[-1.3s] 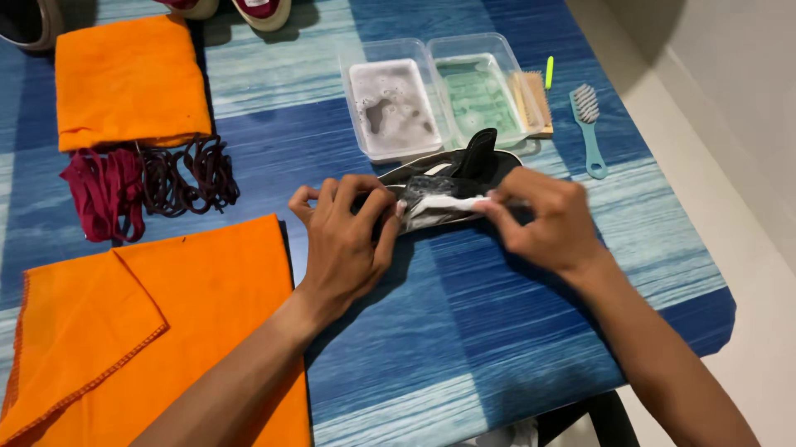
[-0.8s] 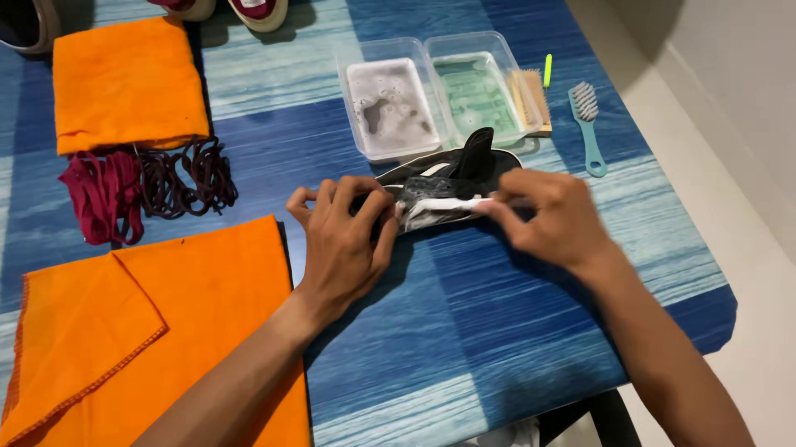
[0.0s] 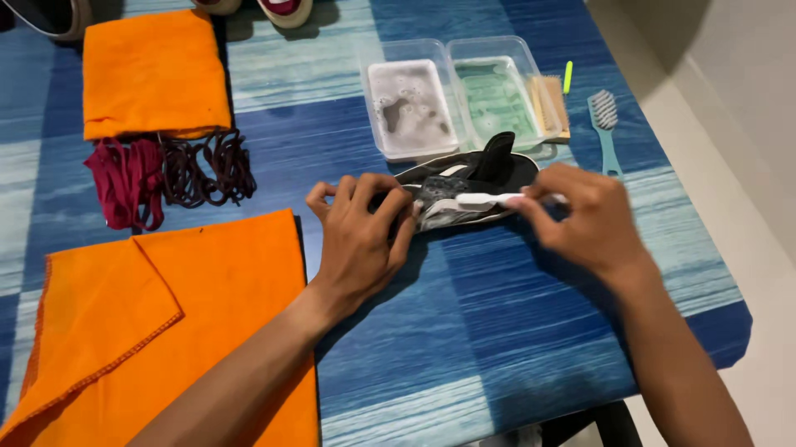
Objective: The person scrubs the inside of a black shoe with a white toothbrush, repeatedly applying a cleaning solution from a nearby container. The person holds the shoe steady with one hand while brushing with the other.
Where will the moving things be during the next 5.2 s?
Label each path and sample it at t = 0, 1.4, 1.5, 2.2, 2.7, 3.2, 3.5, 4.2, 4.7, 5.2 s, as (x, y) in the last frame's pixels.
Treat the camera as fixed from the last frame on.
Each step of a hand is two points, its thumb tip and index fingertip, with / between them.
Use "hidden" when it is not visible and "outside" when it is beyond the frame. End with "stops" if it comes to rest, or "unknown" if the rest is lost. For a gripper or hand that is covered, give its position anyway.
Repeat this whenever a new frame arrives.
white toothbrush: (505, 199) (550, 113) (542, 110) (536, 109) (560, 112) (559, 131) (506, 187) (526, 184) (508, 180) (493, 186)
black sneaker with white stripe: (449, 194) (461, 190) (462, 191) stops
left hand: (414, 203)/(405, 212) (429, 213)/(420, 213) (432, 216)/(423, 215) stops
right hand: (514, 201)/(533, 204) (565, 119)/(568, 110) (558, 116)/(558, 109) (551, 117)/(546, 113) (577, 118)/(578, 111) (568, 131)/(575, 127) (511, 188)/(524, 180) (525, 194)/(535, 189) (520, 185)/(534, 186) (501, 184)/(517, 194)

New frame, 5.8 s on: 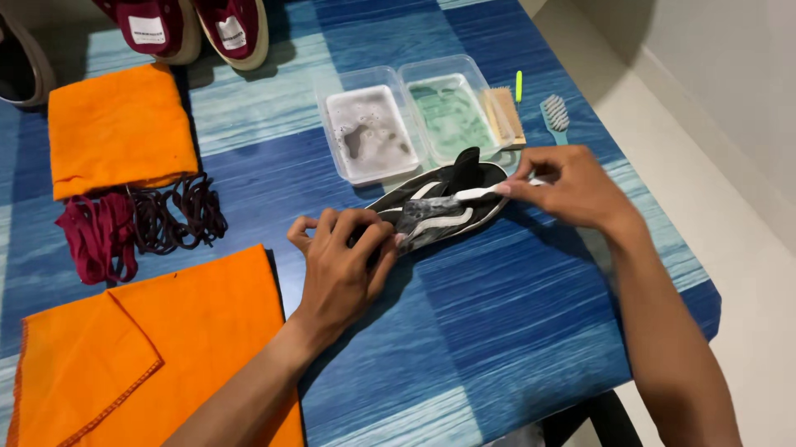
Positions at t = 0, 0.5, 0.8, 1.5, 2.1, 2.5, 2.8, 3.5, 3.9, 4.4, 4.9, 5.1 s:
white toothbrush: (499, 189) (472, 198) (473, 198) (486, 198) (481, 204) (477, 205) (486, 204) (497, 196) (488, 201) (461, 208) (469, 205) (462, 214)
right hand: (502, 194)/(514, 193) (483, 204)/(491, 194) (489, 201)/(497, 195) (494, 206)/(508, 198) (488, 214)/(500, 207) (481, 211)/(499, 208) (490, 213)/(501, 210) (501, 202)/(516, 201) (490, 209)/(507, 204) (465, 209)/(484, 203) (471, 204)/(486, 202) (466, 212)/(480, 202)

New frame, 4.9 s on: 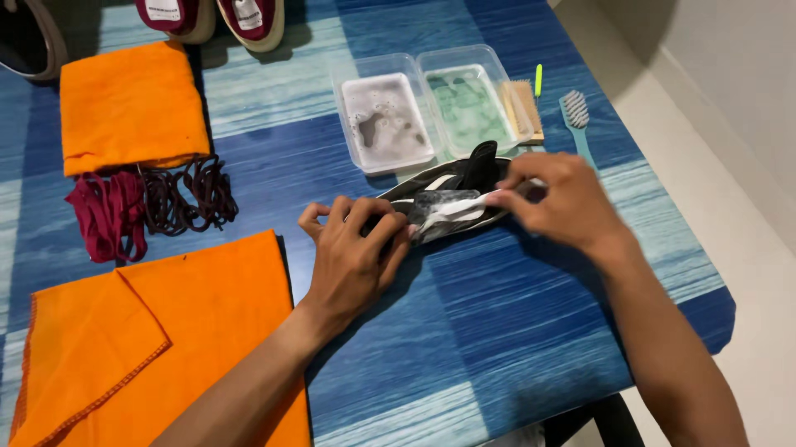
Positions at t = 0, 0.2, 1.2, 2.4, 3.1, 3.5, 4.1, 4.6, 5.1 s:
white toothbrush: (484, 199) (477, 208) (474, 210) (491, 211) (503, 205) (495, 211) (500, 205) (504, 204) (488, 212)
right hand: (487, 199)/(502, 197) (480, 206)/(495, 197) (473, 213)/(493, 203) (485, 214)/(505, 208) (498, 206)/(520, 199) (495, 209)/(514, 199) (499, 205)/(518, 194) (502, 211)/(523, 199) (491, 210)/(510, 199)

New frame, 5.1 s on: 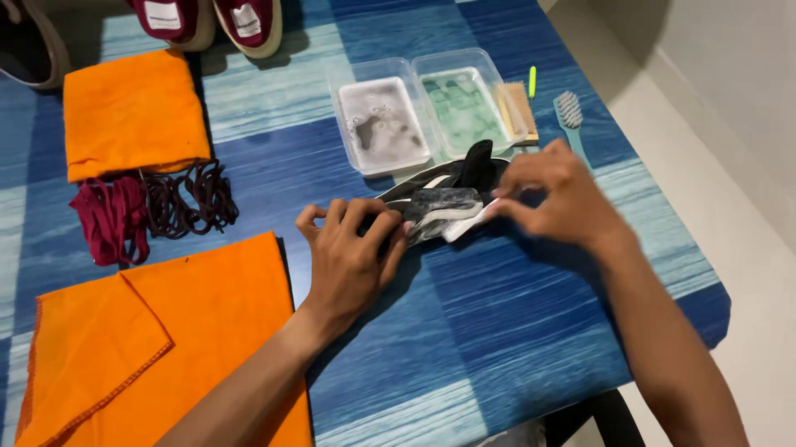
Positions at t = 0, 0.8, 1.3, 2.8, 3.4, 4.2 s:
white toothbrush: (484, 212) (472, 202) (450, 219) (468, 205) (468, 214) (484, 201)
right hand: (486, 210)/(505, 199) (470, 205)/(489, 195) (452, 216)/(471, 208) (464, 203)/(485, 199) (472, 213)/(489, 208) (486, 206)/(500, 198)

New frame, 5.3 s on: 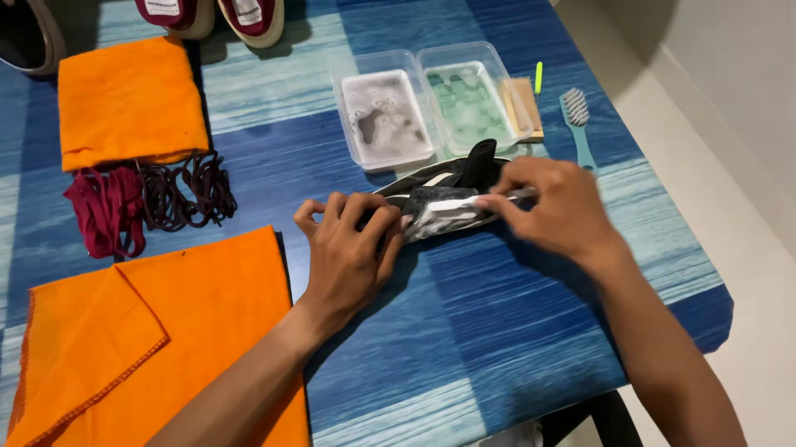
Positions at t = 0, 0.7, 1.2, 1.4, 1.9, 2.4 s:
white toothbrush: (475, 201) (469, 211) (489, 215) (473, 220) (502, 207) (471, 219)
black sneaker with white stripe: (437, 200) (436, 201) (435, 200) (436, 201) (434, 200) (419, 196)
left hand: (400, 220)/(398, 223) (399, 218)/(396, 222) (398, 219)/(394, 223) (399, 218)/(395, 223) (391, 208)/(386, 218) (381, 205)/(374, 204)
right hand: (484, 202)/(504, 201) (478, 211)/(499, 207) (496, 223)/(517, 218) (483, 221)/(508, 217) (503, 208)/(530, 212) (479, 221)/(494, 212)

